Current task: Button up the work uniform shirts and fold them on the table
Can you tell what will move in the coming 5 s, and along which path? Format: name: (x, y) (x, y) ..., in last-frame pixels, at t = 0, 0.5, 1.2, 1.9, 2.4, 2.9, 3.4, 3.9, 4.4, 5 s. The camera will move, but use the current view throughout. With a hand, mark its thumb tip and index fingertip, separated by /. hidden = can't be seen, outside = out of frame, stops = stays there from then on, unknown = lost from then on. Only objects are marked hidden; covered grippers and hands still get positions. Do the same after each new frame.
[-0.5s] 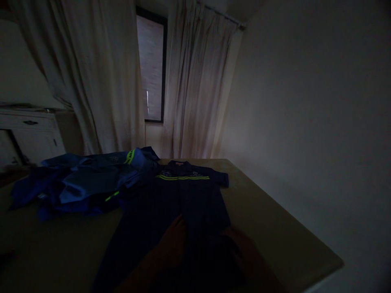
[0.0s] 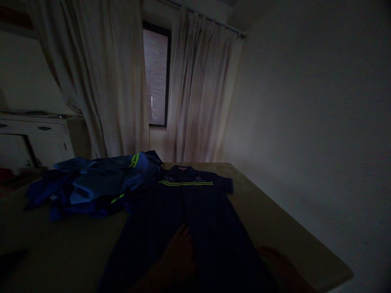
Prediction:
navy short-sleeved work shirt with neon stripes: (185, 220) (186, 227) (189, 226) stops
left hand: (201, 256)/(209, 239) (206, 279)/(213, 257) (186, 208)/(188, 209) (186, 209)/(188, 211) (186, 208)/(189, 211) (187, 207)/(188, 209) (184, 210)/(189, 208) stops
right hand: (267, 285)/(256, 250) (183, 227)/(190, 215) (195, 206)/(193, 206) (192, 211)/(190, 211) stops

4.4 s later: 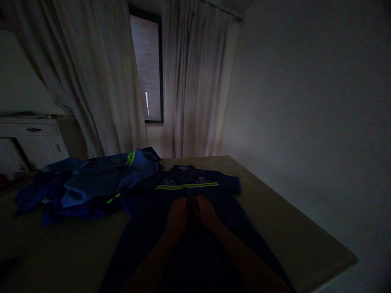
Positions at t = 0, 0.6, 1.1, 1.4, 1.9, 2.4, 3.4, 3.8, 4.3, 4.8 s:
navy short-sleeved work shirt with neon stripes: (190, 224) (190, 224) (191, 224) (191, 224) (191, 224) (191, 224) (190, 226) (191, 226) (189, 218) (187, 214)
left hand: (185, 206)/(189, 205) (184, 206)/(188, 205) (187, 203)/(188, 200) (186, 206)/(187, 197) (186, 205)/(187, 200) (188, 205)/(190, 205) (186, 205)/(187, 205) (188, 205)/(189, 207) (183, 199)/(187, 194) (180, 201)/(185, 195)
right hand: (192, 204)/(191, 205) (192, 204)/(191, 205) (192, 206)/(192, 204) (191, 206)/(191, 204) (191, 204)/(190, 204) (192, 202)/(191, 203) (190, 201)/(189, 205) (194, 199)/(192, 197) (193, 191)/(191, 186) (184, 214)/(187, 207)

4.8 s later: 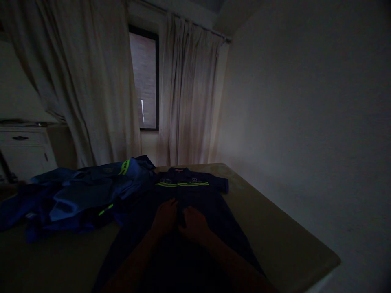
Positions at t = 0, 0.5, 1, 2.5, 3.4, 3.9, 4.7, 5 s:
left hand: (174, 210)/(180, 204) (179, 219)/(183, 218) (177, 219)/(182, 220) (177, 220)/(182, 213) (180, 219)/(180, 220) (181, 217)/(181, 217) (186, 254)/(191, 251) (182, 249)/(187, 248)
right hand: (178, 224)/(182, 216) (188, 215)/(185, 216) (186, 212)/(185, 218) (187, 217)/(184, 216) (187, 215)/(184, 218) (185, 214)/(183, 215) (197, 239)/(194, 236) (193, 242)/(192, 249)

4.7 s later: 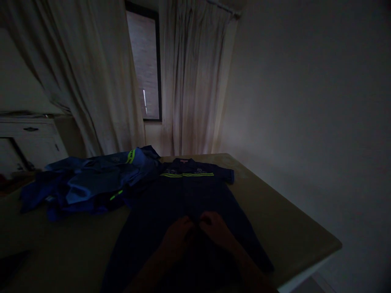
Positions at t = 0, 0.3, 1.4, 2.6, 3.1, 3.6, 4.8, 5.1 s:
right hand: (202, 223)/(199, 219) (198, 225)/(197, 230) (199, 229)/(195, 228) (201, 230)/(196, 227) (200, 234)/(196, 230) stops

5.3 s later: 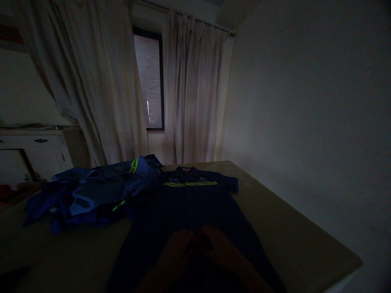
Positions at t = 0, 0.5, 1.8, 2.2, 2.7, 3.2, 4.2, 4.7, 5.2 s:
navy short-sleeved work shirt with neon stripes: (190, 222) (190, 223) (191, 222) (191, 222) (191, 222) (191, 222) (192, 222) (192, 223) (198, 240)
left hand: (188, 248)/(196, 245) (188, 248)/(196, 247) (192, 250)/(196, 248) (190, 248)/(196, 245) (191, 245)/(195, 249) (190, 242)/(195, 246) (197, 242)/(196, 244) (193, 240)/(195, 235) (182, 268)/(184, 242)
right hand: (203, 251)/(200, 243) (204, 251)/(200, 244) (205, 247)/(200, 244) (204, 248)/(200, 246) (203, 248)/(198, 246) (201, 241)/(201, 242) (202, 239)/(198, 241) (201, 235)/(197, 224) (218, 282)/(212, 253)

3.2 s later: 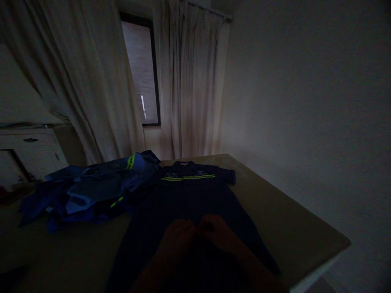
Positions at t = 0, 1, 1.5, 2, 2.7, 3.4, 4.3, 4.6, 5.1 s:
navy short-sleeved work shirt with neon stripes: (189, 214) (190, 215) (191, 215) (198, 231) (193, 221) (194, 223) (194, 225) (192, 224) (196, 227)
left hand: (189, 233)/(194, 237) (196, 233)/(196, 235) (192, 231)/(194, 226) (182, 257)/(183, 233) (164, 181)/(163, 179) (161, 179)/(164, 177) (148, 184)/(154, 183) (154, 184)/(154, 184) (147, 181)/(144, 182)
right hand: (200, 232)/(200, 233) (200, 230)/(197, 232) (199, 226)/(196, 216) (217, 268)/(211, 242) (207, 178)/(208, 170) (219, 177)/(219, 174) (235, 178)/(229, 178) (181, 197)/(181, 179) (166, 209)/(167, 194)

